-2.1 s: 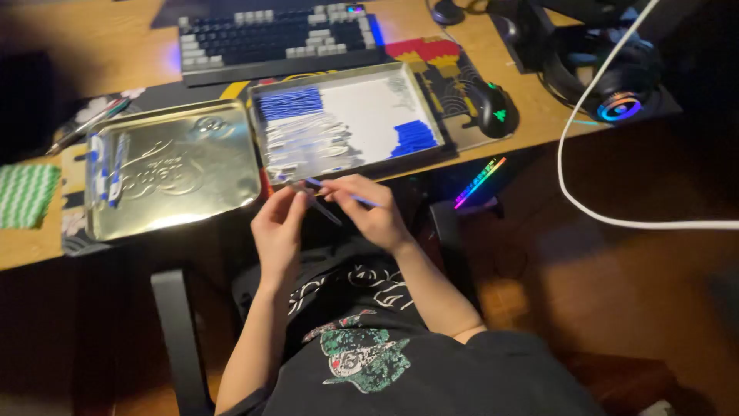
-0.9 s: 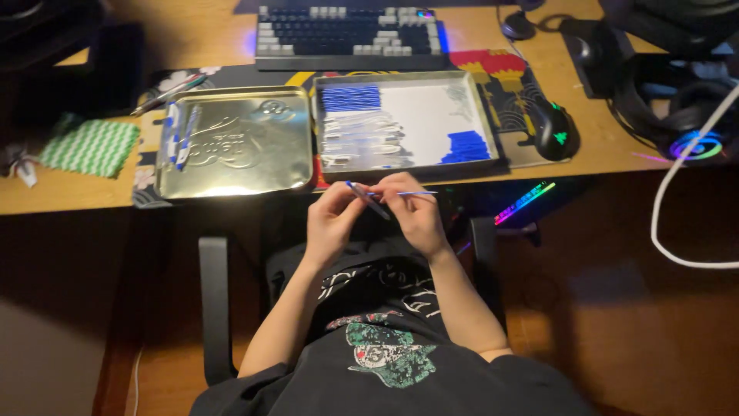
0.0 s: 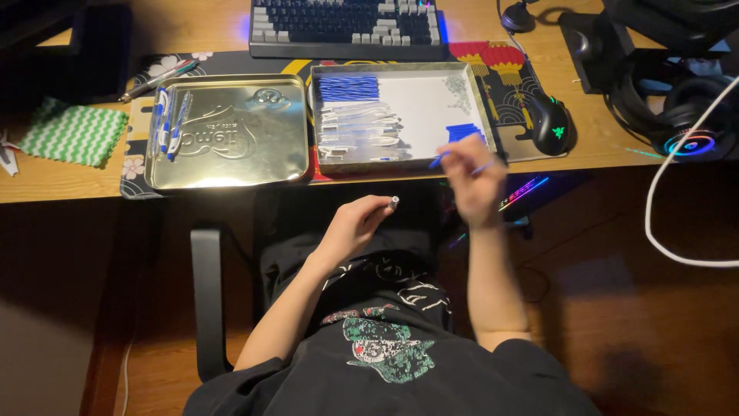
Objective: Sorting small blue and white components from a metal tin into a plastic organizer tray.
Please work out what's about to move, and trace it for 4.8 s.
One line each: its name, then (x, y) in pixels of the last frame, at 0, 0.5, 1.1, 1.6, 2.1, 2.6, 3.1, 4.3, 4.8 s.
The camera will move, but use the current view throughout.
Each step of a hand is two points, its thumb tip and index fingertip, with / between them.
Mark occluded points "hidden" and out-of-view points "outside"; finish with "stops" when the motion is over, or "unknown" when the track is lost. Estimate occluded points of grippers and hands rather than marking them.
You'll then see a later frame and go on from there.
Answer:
blue ink refill: (479, 171) (466, 116) (470, 105) (420, 187) (419, 179) (425, 151) (514, 74) hidden (376, 75)
clear pen barrel with white clip: (391, 203) (390, 197) (384, 193) (376, 190) (367, 179) (384, 154) (467, 52) (355, 106) hidden
blue ink refill: hidden hidden hidden hidden hidden hidden (387, 163) (394, 169) (350, 140)
left hand: (390, 211)/(395, 205) (387, 208)/(393, 199) (385, 204)/(388, 194) (353, 182)/(351, 162) (337, 173)/(339, 161) (377, 192)/(377, 183) (378, 194)/(384, 193) (378, 198)/(384, 197) (346, 176)/(353, 176)
right hand: (441, 152)/(437, 150) (459, 126)/(462, 128) (464, 118)/(473, 126) (402, 199)/(390, 181) (404, 193)/(393, 178) (378, 167)/(377, 155) (448, 72)/(439, 56) (361, 103)/(360, 106) (356, 92)/(352, 106)

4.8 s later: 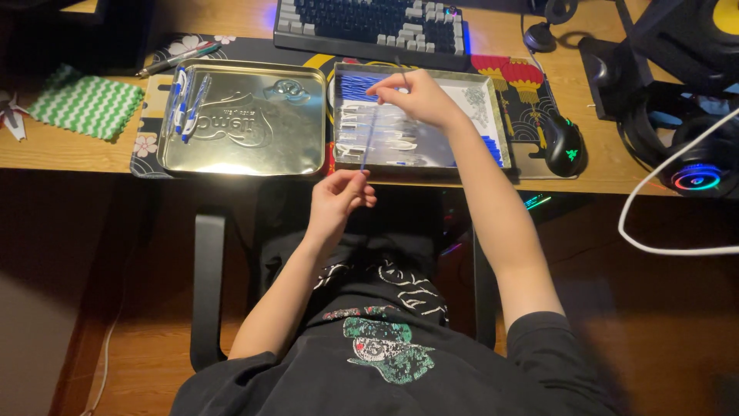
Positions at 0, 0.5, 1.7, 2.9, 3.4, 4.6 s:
blue ink refill: (403, 76) hidden (485, 84) (408, 84) (438, 81) (463, 183)
blue ink refill: (369, 139) (371, 140) (349, 87) hidden hidden hidden
clear pen barrel with white clip: (182, 102) (182, 102) (182, 102) (182, 102) hidden (400, 195)
left hand: (362, 175)/(368, 175) (363, 176)/(368, 178) (338, 89)/(343, 97) (234, 80)/(233, 75) (193, 89)/(196, 89) (386, 206)/(387, 189)
right hand: (381, 92)/(375, 106) (400, 78)/(395, 81) (473, 97)/(471, 103) (410, 91)/(399, 88) (432, 86)/(420, 90) (426, 176)/(416, 186)

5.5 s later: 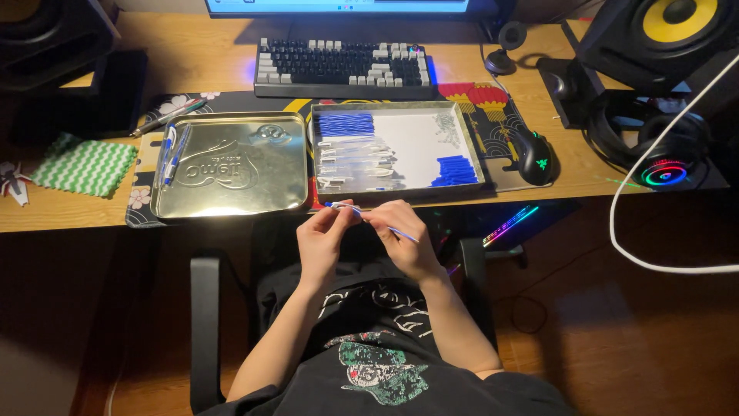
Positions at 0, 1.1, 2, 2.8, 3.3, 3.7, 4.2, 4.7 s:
blue ink refill: (398, 232) (403, 215) (470, 180) (414, 234) (455, 203) (430, 191) (465, 126) hidden
clear pen barrel with white clip: (356, 210) (375, 222) (389, 228) (378, 230) (400, 208) (397, 189) (435, 112) (352, 142)
blue pen clicker: (328, 205) (376, 215) (456, 178) hidden hidden hidden hidden hidden
blue ink refill: hidden hidden hidden hidden hidden hidden (408, 221) (420, 234)
left hand: (351, 209)/(350, 205) (382, 230)/(378, 222) (387, 237)/(391, 231) (372, 225)/(365, 200) (366, 219)/(371, 214) (381, 228)/(388, 225) (388, 240)/(393, 240) (394, 249)/(399, 250)
right hand: (371, 221)/(361, 217) (373, 216)/(372, 209) (455, 176)/(455, 173) (399, 237)/(390, 229) (424, 204)/(426, 192) (393, 198)/(392, 191) (436, 117)/(426, 115) (364, 150)/(366, 147)

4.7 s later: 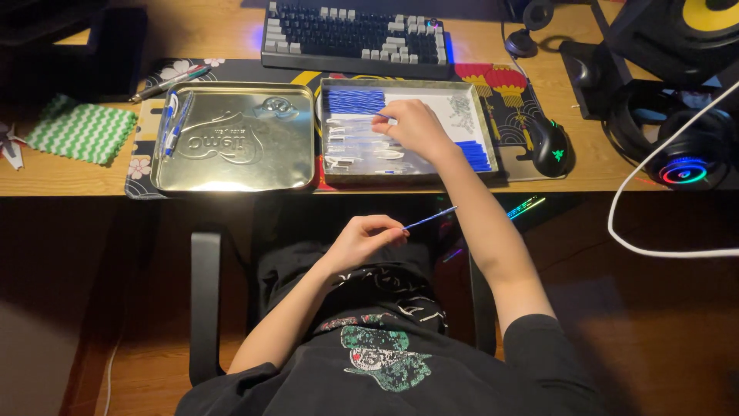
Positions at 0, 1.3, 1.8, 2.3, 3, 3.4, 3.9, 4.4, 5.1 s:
blue ink refill: hidden (413, 116) (459, 98) hidden hidden hidden (377, 74) (394, 101) (423, 88)
blue ink refill: (430, 218) (373, 164) (377, 159) (374, 158) (355, 146) (360, 91) hidden hidden hidden
clear pen barrel with white clip: (179, 125) (179, 125) (179, 125) (179, 125) (179, 125) (179, 125) (179, 125) (179, 125) (188, 111)
left hand: (402, 233)/(407, 234) (367, 194)/(374, 191) (367, 193)/(374, 191) (366, 194)/(373, 191) (364, 193)/(369, 185) (357, 189)/(364, 188) (330, 176)/(342, 175) (207, 136)/(196, 125) (162, 132)/(168, 129)
right hand: (376, 128)/(377, 125) (380, 140)/(377, 134) (467, 106)/(470, 108) (455, 100)/(454, 100) (356, 152)/(354, 147) (385, 97)/(385, 105) (380, 85)/(378, 88) (389, 104)/(408, 112) (418, 96)/(404, 100)

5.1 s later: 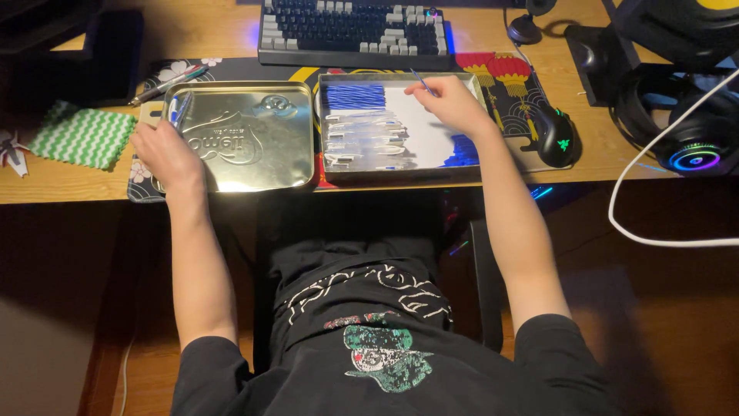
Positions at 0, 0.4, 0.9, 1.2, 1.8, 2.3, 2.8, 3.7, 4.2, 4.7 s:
blue ink refill: (421, 82) (438, 123) (409, 209) (399, 220) (414, 201) (411, 210) (416, 204) (475, 193) (483, 157) (488, 133)
clear pen barrel with white clip: (180, 116) (258, 132) (352, 193) (352, 195) (374, 214) (371, 214) (372, 215) (392, 218) stops
blue pen clicker: hidden (225, 144) (328, 187) (329, 184) (347, 189) (347, 188) (342, 184) (431, 182) hidden hidden
left hand: (159, 136)/(165, 133) (254, 136)/(246, 126) (356, 190)/(352, 179) (355, 189)/(355, 185) (372, 204)/(367, 192) (371, 202)/(369, 198) (365, 201)/(364, 194) (393, 220)/(396, 216) stops
right hand: (416, 91)/(402, 95) (429, 105)/(439, 144) (382, 196)/(369, 192) (374, 205)/(360, 197) (389, 195)/(373, 197) (385, 205)/(372, 202) (396, 203)/(382, 197) (437, 176)/(431, 173) (485, 130)/(487, 123) (485, 140)/(490, 135)

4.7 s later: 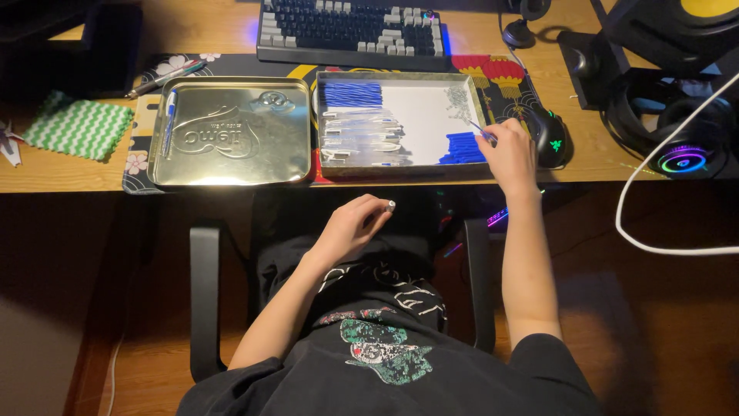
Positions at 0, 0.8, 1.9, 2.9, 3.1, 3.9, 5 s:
blue ink refill: (483, 132) hidden (499, 124) (405, 109) (389, 106) (463, 45) (363, 170)
clear pen barrel with white clip: (388, 207) (382, 208) (459, 101) (357, 114) (350, 114) hidden hidden
blue ink refill: hidden hidden (389, 178) (384, 179) (362, 157) (368, 159) (349, 176)
left hand: (389, 215)/(389, 211) (366, 194)/(370, 177) (376, 198)/(382, 196) (374, 197)/(380, 196) (357, 185)/(364, 183) (361, 187)/(368, 186) (352, 184)/(360, 183)
right hand: (480, 139)/(484, 134) (427, 195)/(417, 185) (452, 104)/(443, 97) (360, 125)/(360, 114) (368, 119)/(359, 118) (453, 61)/(450, 68) (348, 177)/(337, 170)

